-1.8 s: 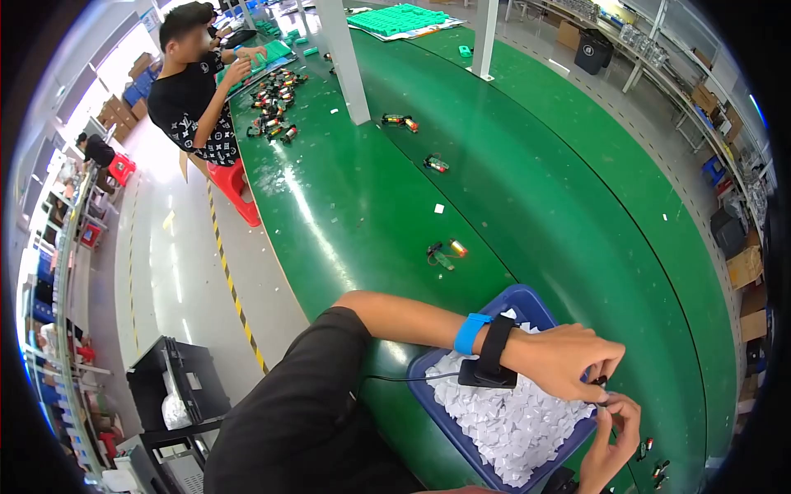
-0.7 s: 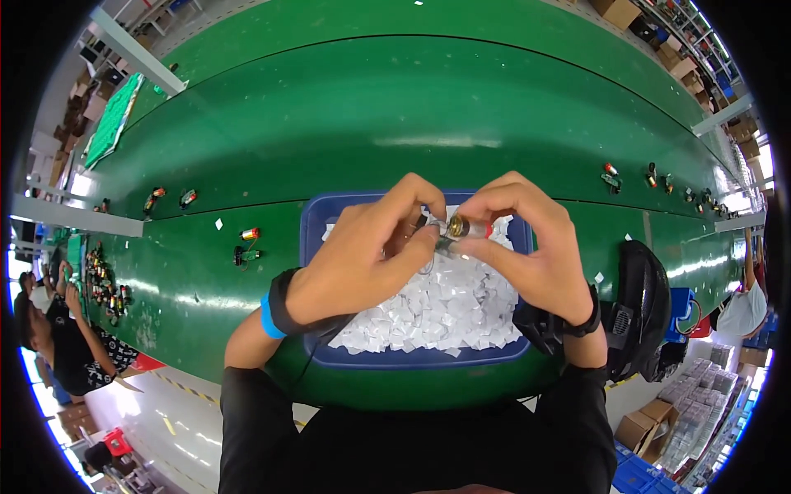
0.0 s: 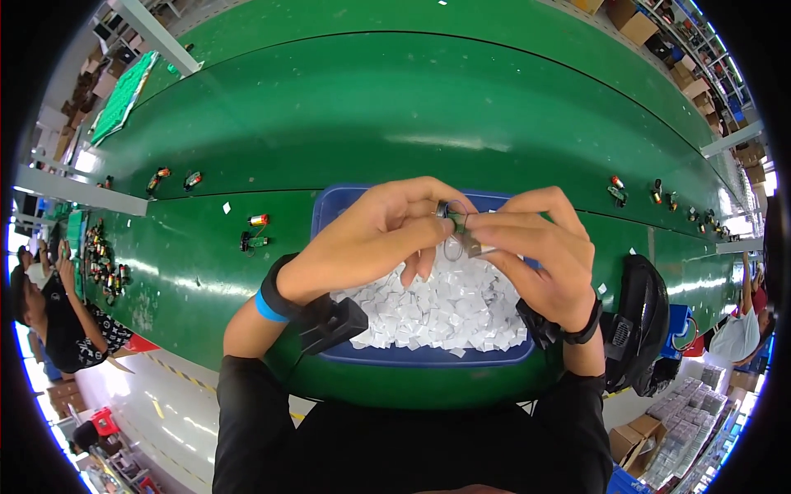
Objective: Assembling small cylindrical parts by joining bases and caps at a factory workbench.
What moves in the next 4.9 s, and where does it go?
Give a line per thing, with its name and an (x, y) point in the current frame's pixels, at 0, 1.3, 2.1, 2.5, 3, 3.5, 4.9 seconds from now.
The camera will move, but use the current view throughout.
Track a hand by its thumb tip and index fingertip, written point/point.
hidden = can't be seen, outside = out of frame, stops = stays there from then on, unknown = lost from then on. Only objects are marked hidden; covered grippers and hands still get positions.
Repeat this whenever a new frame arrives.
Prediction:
battery and circuit board assembly: (460, 231) (511, 222) (518, 235) (524, 232) (523, 232) (529, 228) (430, 247)
left hand: (441, 234)/(465, 223) (470, 243)/(482, 189) (475, 252)/(489, 205) (475, 258)/(480, 199) (478, 248)/(488, 210) (488, 238)/(493, 211) (494, 225)/(477, 237)
right hand: (478, 251)/(481, 233) (485, 248)/(497, 224) (486, 258)/(499, 232) (501, 250)/(503, 229) (493, 244)/(506, 216) (501, 247)/(515, 212) (506, 229)/(507, 205)

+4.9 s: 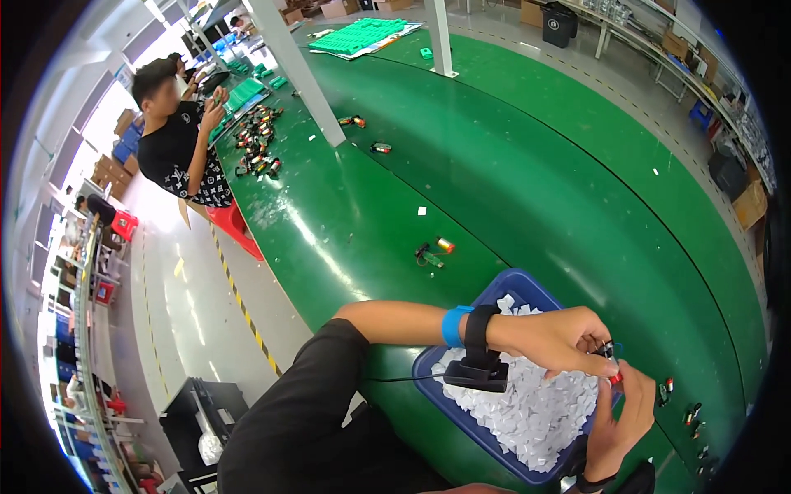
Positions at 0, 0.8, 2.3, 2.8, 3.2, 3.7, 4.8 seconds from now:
battery and circuit board assembly: (611, 363) (511, 202) (588, 249) stops
battery and circuit board assembly: (665, 391) (662, 382) (621, 356) (628, 338) (617, 370) (606, 378) (603, 370)
left hand: (614, 372)/(593, 373) (518, 197)/(504, 191) (596, 375)/(614, 350) (601, 347)/(615, 325) (595, 358)/(604, 346) (595, 364)/(600, 363) (581, 383)/(604, 365)
right hand: (608, 380)/(623, 365) (670, 368)/(681, 371) (616, 374)/(625, 365) (618, 378)/(627, 368) (608, 384)/(627, 371) (599, 388)/(619, 384) (603, 382)/(611, 384)

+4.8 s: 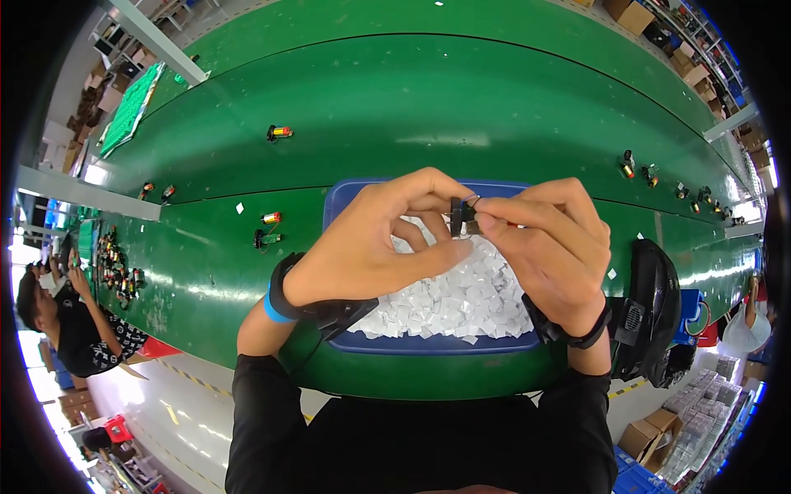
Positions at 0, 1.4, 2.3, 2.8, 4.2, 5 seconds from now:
battery and circuit board assembly: (466, 215) (451, 207) (438, 184) (337, 131) (161, 267) (161, 267)
battery and circuit board assembly: (628, 164) (628, 164) (628, 164) hidden hidden (485, 165)
left hand: (459, 244)/(471, 206) (464, 225)/(469, 175) (447, 191)/(447, 160) (357, 124)/(339, 123) (506, 154)/(493, 171) (512, 170)/(497, 176)
right hand: (486, 224)/(491, 222) (485, 226)/(491, 207) (479, 209)/(486, 187) (650, 163)/(657, 156) (542, 211)/(546, 190) (494, 197)/(507, 177)

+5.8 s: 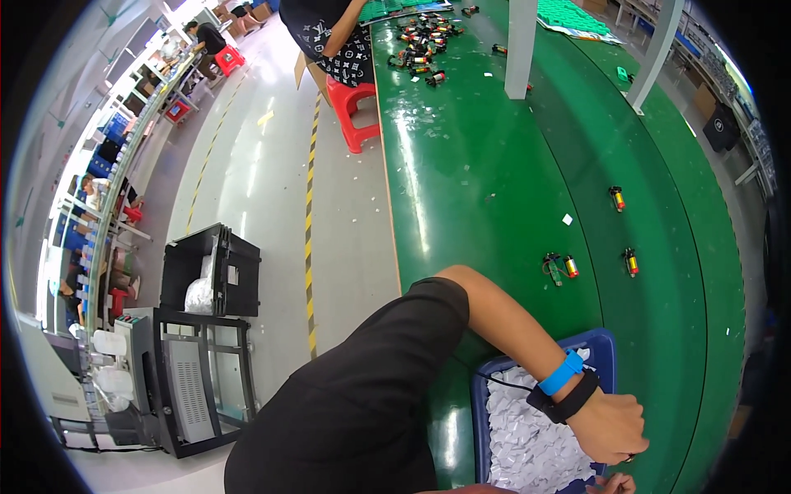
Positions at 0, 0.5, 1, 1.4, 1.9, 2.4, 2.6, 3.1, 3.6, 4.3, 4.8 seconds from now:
battery and circuit board assembly: (628, 457) (630, 460) (622, 477) (624, 474) (626, 469) (628, 464) (627, 465) (626, 465) (625, 466) (629, 467) outside
left hand: (614, 459)/(616, 443) (615, 467)/(609, 458) (615, 479)/(619, 463) (616, 477)/(628, 460) (614, 479)/(613, 470) (611, 493)/(621, 477) (623, 492)/(615, 491) (611, 484)/(601, 481) (612, 487)/(608, 478) (607, 482)/(622, 458) (583, 488)/(608, 472)
right hand: (616, 476)/(620, 474) (613, 482)/(620, 480) (612, 483)/(632, 471) (608, 475)/(627, 470) (606, 479)/(627, 477) (608, 487)/(627, 485) (608, 492)/(622, 493) (608, 480)/(623, 474) (614, 484)/(631, 479) (608, 473)/(626, 475) outside

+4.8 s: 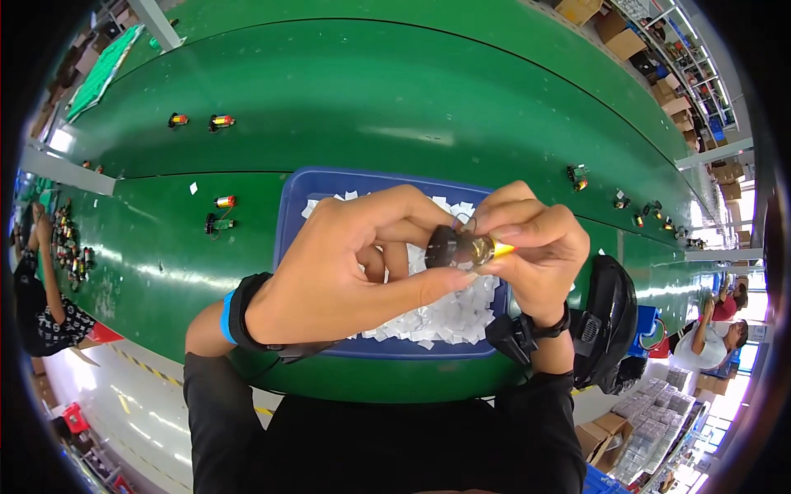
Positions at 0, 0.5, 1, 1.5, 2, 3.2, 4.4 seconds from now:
battery and circuit board assembly: (465, 249) (465, 218) (470, 210) (417, 126) (297, 122) (259, 119) (259, 119)
battery and circuit board assembly: (577, 177) (577, 177) (577, 177) (577, 177) (570, 175) (468, 190) (473, 215)
left hand: (445, 283)/(442, 234) (456, 241)/(452, 208) (457, 232)/(462, 185) (416, 137)/(420, 124) (308, 121)/(292, 102) (460, 205)/(459, 193) (447, 221)/(454, 193)
right hand: (473, 266)/(495, 236) (475, 229)/(495, 224) (480, 233)/(487, 224) (524, 151)/(521, 142) (575, 163)/(578, 157) (486, 225)/(489, 216) (478, 231)/(491, 209)

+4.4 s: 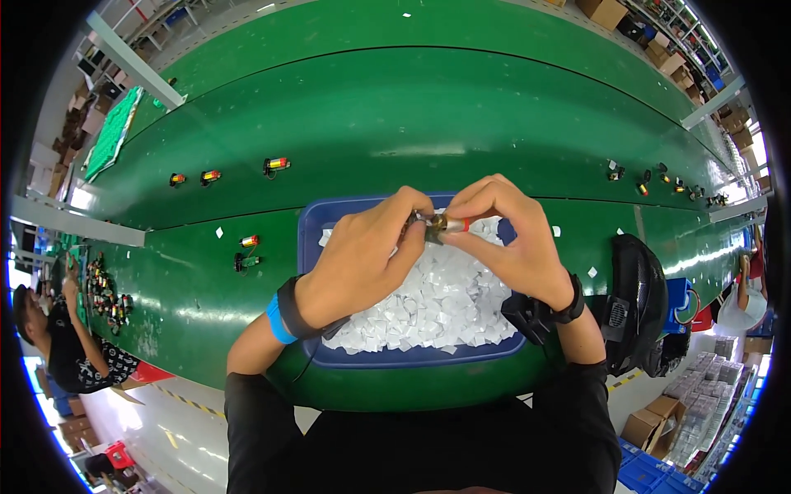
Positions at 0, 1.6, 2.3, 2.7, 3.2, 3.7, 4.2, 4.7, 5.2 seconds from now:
battery and circuit board assembly: (439, 225) (437, 226) (446, 226) (366, 148) (323, 156) (283, 166) stops
battery and circuit board assembly: (614, 170) (614, 170) (614, 170) (614, 170) (593, 150) (418, 194) (422, 202) (436, 196) (437, 211)
white adhesive backing paper: hidden hidden hidden hidden hidden (444, 195) (441, 210) (456, 211) (469, 211)
left hand: (421, 234)/(421, 207) (436, 245)/(432, 194) (436, 243)/(443, 207) (367, 153)/(364, 148) (327, 135)/(329, 123) (418, 194)/(437, 198) (431, 206)/(435, 199) (431, 209)/(425, 186) (431, 220)/(430, 193)
right hand: (452, 238)/(457, 216) (461, 254)/(482, 220) (457, 241)/(461, 200) (494, 164)/(494, 132) (582, 144)/(588, 146) (444, 209)/(440, 203) (451, 213)/(448, 192) (452, 207)/(463, 193) (478, 207)/(473, 200)

